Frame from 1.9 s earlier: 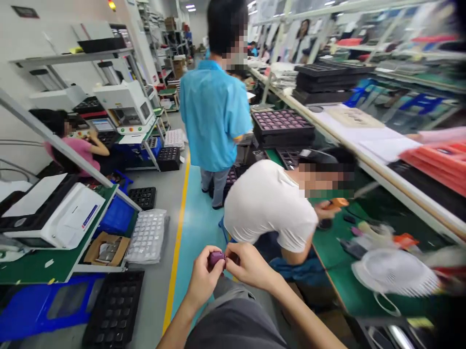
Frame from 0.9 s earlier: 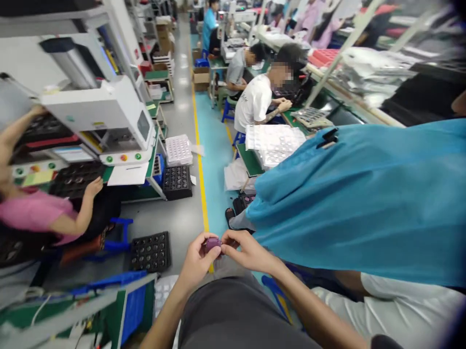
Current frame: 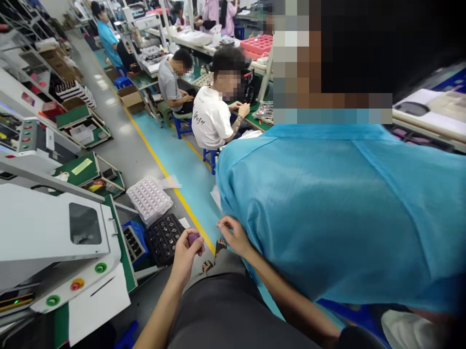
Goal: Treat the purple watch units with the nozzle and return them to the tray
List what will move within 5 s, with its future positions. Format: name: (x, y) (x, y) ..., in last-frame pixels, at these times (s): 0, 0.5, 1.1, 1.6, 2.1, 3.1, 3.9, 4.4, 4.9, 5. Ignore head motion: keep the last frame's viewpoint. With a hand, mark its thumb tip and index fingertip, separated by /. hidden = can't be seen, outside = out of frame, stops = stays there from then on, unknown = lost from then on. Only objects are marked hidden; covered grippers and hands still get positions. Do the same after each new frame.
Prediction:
purple watch unit: (194, 238) (193, 186) (215, 129) hidden hidden (246, 130) outside hidden hidden hidden
small shiny metal piece: (219, 227) (212, 193) (248, 133) (229, 98) (260, 89) (252, 158) outside hidden hidden hidden
left hand: (205, 235)/(199, 234) (201, 186)/(198, 185) (220, 130)/(219, 132) (228, 95)/(224, 104) (221, 92)/(216, 99) (257, 126)/(249, 133) outside unknown
right hand: (218, 223)/(221, 228) (212, 190)/(213, 198) (250, 130)/(248, 137) (231, 98)/(230, 99) (256, 91)/(257, 93) (260, 156)/(260, 160) outside unknown

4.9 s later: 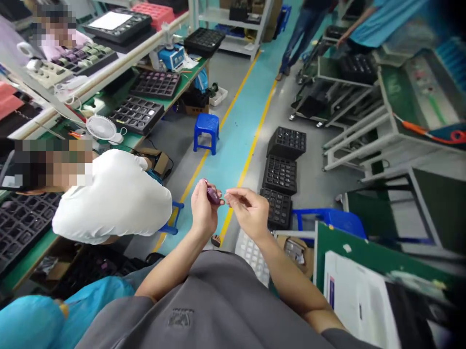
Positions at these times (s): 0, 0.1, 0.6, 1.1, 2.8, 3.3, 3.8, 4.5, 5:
purple watch unit: (213, 196) (205, 168) (191, 69) (178, 57) hidden (183, 71) (162, 70) (163, 73) (159, 74)
small shiny metal piece: (224, 198) (212, 164) (194, 69) hidden hidden hidden hidden hidden hidden
left hand: (206, 177)/(209, 187) (197, 149)/(201, 159) (186, 58)/(191, 73) (174, 48)/(177, 61) unknown
right hand: (226, 196)/(224, 195) (215, 165)/(213, 164) (197, 70)/(193, 69) (181, 59)/(178, 58) unknown

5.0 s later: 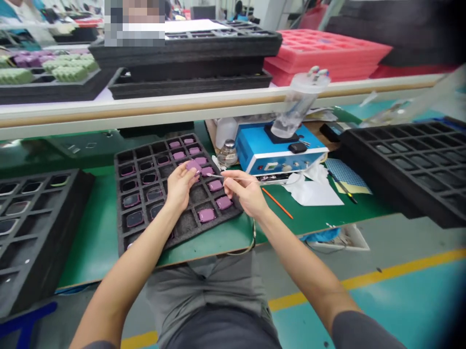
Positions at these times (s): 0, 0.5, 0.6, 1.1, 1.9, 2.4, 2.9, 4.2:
purple watch unit: (193, 168) (212, 174) stops
nozzle on a clear tube: (211, 174) (221, 173) (220, 174) (220, 177) (219, 177) (216, 176) stops
left hand: (198, 168)/(192, 162) (218, 179)/(212, 170) (218, 179)/(212, 169) (218, 180)/(212, 170) (217, 181)/(212, 170) (217, 177)/(210, 168) stops
right hand: (226, 180)/(222, 176) (228, 170)/(228, 169) (227, 171)/(227, 169) (227, 172)/(224, 171) (226, 172)/(223, 171) (225, 168)/(222, 169) stops

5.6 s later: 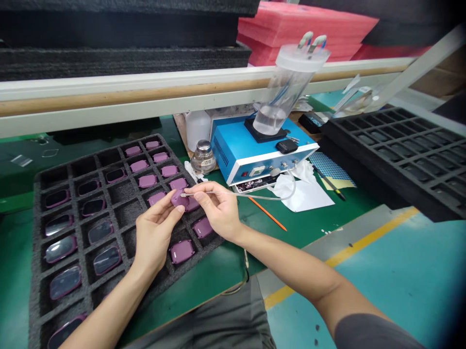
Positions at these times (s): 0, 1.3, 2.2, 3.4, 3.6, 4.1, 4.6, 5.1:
purple watch unit: (180, 199) (180, 198) (168, 195) (168, 234) (168, 234) hidden hidden hidden
purple watch unit: (93, 207) (93, 207) (93, 207) (107, 200) (166, 206) (178, 212) stops
nozzle on a clear tube: (189, 195) (188, 194) (200, 193) (189, 210) (190, 204) (188, 206) stops
left hand: (188, 205)/(176, 188) (187, 206)/(177, 190) (168, 198)/(165, 184) (109, 203)/(115, 196) (167, 208)/(164, 192) (184, 218)/(178, 201) stops
right hand: (194, 193)/(191, 193) (194, 193)/(191, 194) (210, 189)/(208, 188) (199, 206)/(195, 204) (202, 205)/(195, 202) (197, 207)/(191, 202) stops

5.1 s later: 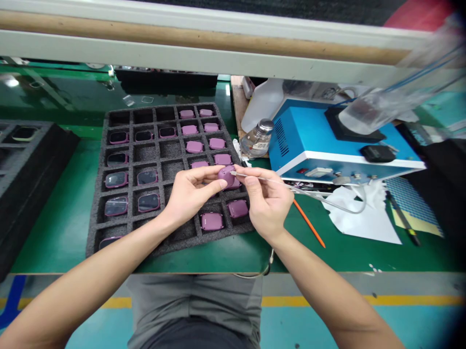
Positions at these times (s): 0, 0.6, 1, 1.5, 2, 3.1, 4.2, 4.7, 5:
purple watch unit: (227, 176) (228, 172) (227, 171) (222, 175) (222, 176) (218, 174) (182, 225) stops
purple watch unit: (167, 132) (167, 132) (167, 132) (167, 132) (167, 132) (167, 132) (167, 132) (187, 133) (216, 173)
left hand: (232, 184)/(228, 169) (231, 179)/(226, 163) (231, 179)/(225, 164) (228, 184)/(225, 169) (227, 184)/(224, 170) (230, 176)/(225, 163) (148, 136)/(154, 132) (187, 139)/(189, 134) (225, 179)/(217, 167)

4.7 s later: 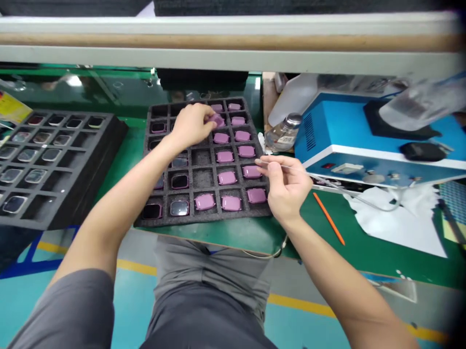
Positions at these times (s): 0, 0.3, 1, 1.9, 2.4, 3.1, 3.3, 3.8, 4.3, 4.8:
purple watch unit: (216, 120) (242, 154) (246, 153) (246, 152) (246, 152) (245, 152) (247, 152) (251, 149) stops
nozzle on a clear tube: (261, 163) (260, 159) (263, 157) (261, 156) (260, 156) (259, 156) (260, 156) (262, 152) stops
left hand: (216, 126)/(218, 122) (248, 161)/(241, 151) (248, 160)/(239, 155) (254, 164)/(240, 158) stops
right hand: (272, 162)/(267, 160) (273, 162)/(267, 157) (269, 162)/(265, 156) (268, 160)/(264, 154) stops

